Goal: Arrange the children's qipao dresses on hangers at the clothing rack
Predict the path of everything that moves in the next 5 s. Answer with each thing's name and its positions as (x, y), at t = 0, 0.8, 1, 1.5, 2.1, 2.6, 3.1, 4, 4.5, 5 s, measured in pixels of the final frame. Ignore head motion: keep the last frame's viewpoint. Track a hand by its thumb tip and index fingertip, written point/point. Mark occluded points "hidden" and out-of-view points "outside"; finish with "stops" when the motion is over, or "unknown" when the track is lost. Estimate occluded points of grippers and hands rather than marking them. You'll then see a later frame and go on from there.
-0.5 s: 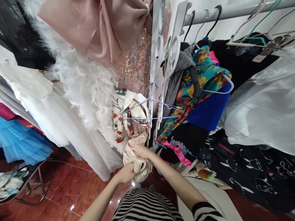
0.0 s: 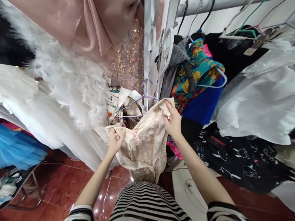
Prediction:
cream qipao with pink flowers: (143, 142) (159, 134) (162, 135) (161, 136) (158, 141) (162, 128) (171, 130) (160, 123) (155, 127) (152, 125)
left hand: (125, 133)/(125, 137) (136, 127)/(137, 127) (139, 127)/(140, 127) (145, 128)/(140, 136) (151, 127)/(147, 135) (148, 118)/(145, 122) (160, 99)/(159, 101) (156, 100)/(159, 100) (157, 102)/(159, 105) (131, 97)/(133, 96)
right hand: (163, 114)/(161, 100) (182, 121)/(184, 111) (182, 122)/(183, 111) (181, 132)/(177, 122) (171, 140)/(168, 143) (172, 113)/(167, 117) (180, 113)/(178, 112) (160, 102)/(156, 103) (157, 105)/(157, 107) (157, 103)/(159, 109)

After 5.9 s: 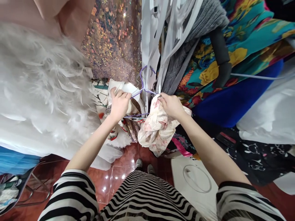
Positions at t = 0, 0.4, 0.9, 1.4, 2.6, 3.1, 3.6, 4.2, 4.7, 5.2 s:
cream qipao with pink flowers: (158, 128) (158, 128) (159, 131) (153, 132) (146, 131) (143, 129) (139, 127) (144, 128) (151, 129) (152, 126)
purple wire hanger: (144, 98) (143, 98) (144, 99) (144, 98) (144, 94) (144, 93) (144, 94) (146, 90) stops
left hand: (127, 97)/(133, 98) (142, 127)/(144, 124) (142, 129)/(143, 129) (119, 121)/(119, 121) (104, 92)/(101, 90) (106, 87)/(100, 87) (98, 104)/(101, 106) (121, 100)/(124, 97) (122, 131)/(126, 130) (122, 108)/(123, 104)
right hand: (157, 99)/(156, 99) (153, 95)/(154, 104) (155, 99)/(157, 99) (159, 97)/(169, 103) (160, 101)/(162, 99) (160, 101)/(160, 98) (160, 100)/(160, 99) (162, 101)/(163, 98) (168, 86)/(161, 96) (159, 93)/(159, 91)

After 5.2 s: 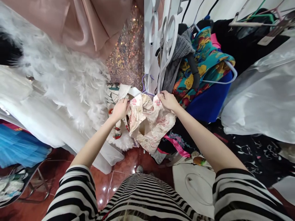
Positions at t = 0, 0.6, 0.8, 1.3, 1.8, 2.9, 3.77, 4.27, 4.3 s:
left hand: (128, 106)/(129, 103) (122, 105)/(121, 109) (123, 103)/(120, 108) (123, 102)/(120, 107) (124, 112)/(123, 106) (126, 116)/(136, 113) (133, 103)/(133, 102) (136, 95)/(133, 97) (136, 95)/(133, 97)
right hand: (157, 95)/(158, 95) (161, 93)/(161, 100) (160, 94)/(162, 100) (163, 93)/(165, 99) (155, 102)/(154, 99) (159, 97)/(159, 99) (157, 95)/(160, 100) (152, 99)/(155, 101) (152, 98)/(155, 101)

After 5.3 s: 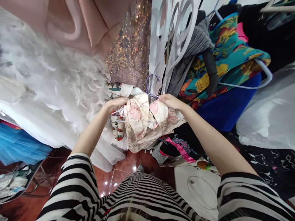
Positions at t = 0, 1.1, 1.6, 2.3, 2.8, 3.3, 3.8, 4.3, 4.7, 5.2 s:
cream qipao with pink flowers: (147, 122) (148, 120) (146, 121) (150, 122) (149, 123) (149, 129) (148, 128) (150, 128) (150, 122) (151, 119)
right hand: (154, 98)/(161, 103) (153, 98)/(158, 104) (153, 98)/(161, 102) (161, 90)/(167, 99) (160, 96)/(162, 100) (146, 105)/(150, 100) (148, 102)/(151, 104) (148, 97)/(149, 100) (149, 92)/(150, 96) (148, 91)/(149, 96)

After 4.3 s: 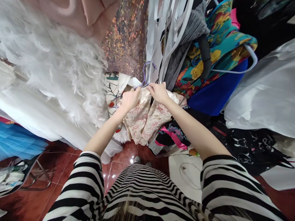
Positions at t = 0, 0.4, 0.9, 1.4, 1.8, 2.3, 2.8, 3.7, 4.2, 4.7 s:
cream qipao with pink flowers: (147, 117) (147, 112) (148, 109) (148, 110) (148, 113) (149, 114) (148, 116) (146, 118) stops
left hand: (136, 94)/(138, 90) (139, 117)/(142, 115) (149, 119)/(148, 117) (147, 124)/(145, 124) (150, 130)/(147, 132) (148, 133)/(147, 136) (153, 136)/(148, 140) (149, 158)/(150, 158) (145, 158)/(146, 157) (146, 160)/(151, 154)
right hand: (145, 86)/(146, 90) (145, 82)/(147, 86) (144, 81)/(146, 86) (145, 82)/(145, 85) (150, 106)/(146, 102) (149, 128)/(149, 131) (148, 140)/(147, 142) (144, 131)/(148, 137) unknown

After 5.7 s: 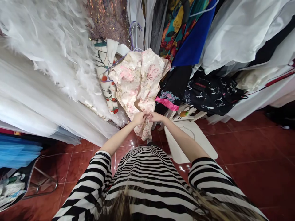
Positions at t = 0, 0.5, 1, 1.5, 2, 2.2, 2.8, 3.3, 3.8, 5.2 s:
left hand: (144, 117)/(146, 118) (144, 118)/(147, 117) (144, 117)/(148, 117) (146, 116)/(149, 114) (145, 119)/(149, 117) (145, 117)/(148, 116) (143, 117)/(145, 117) (144, 117)/(147, 116) (144, 114)/(147, 113) (142, 109)/(143, 108)

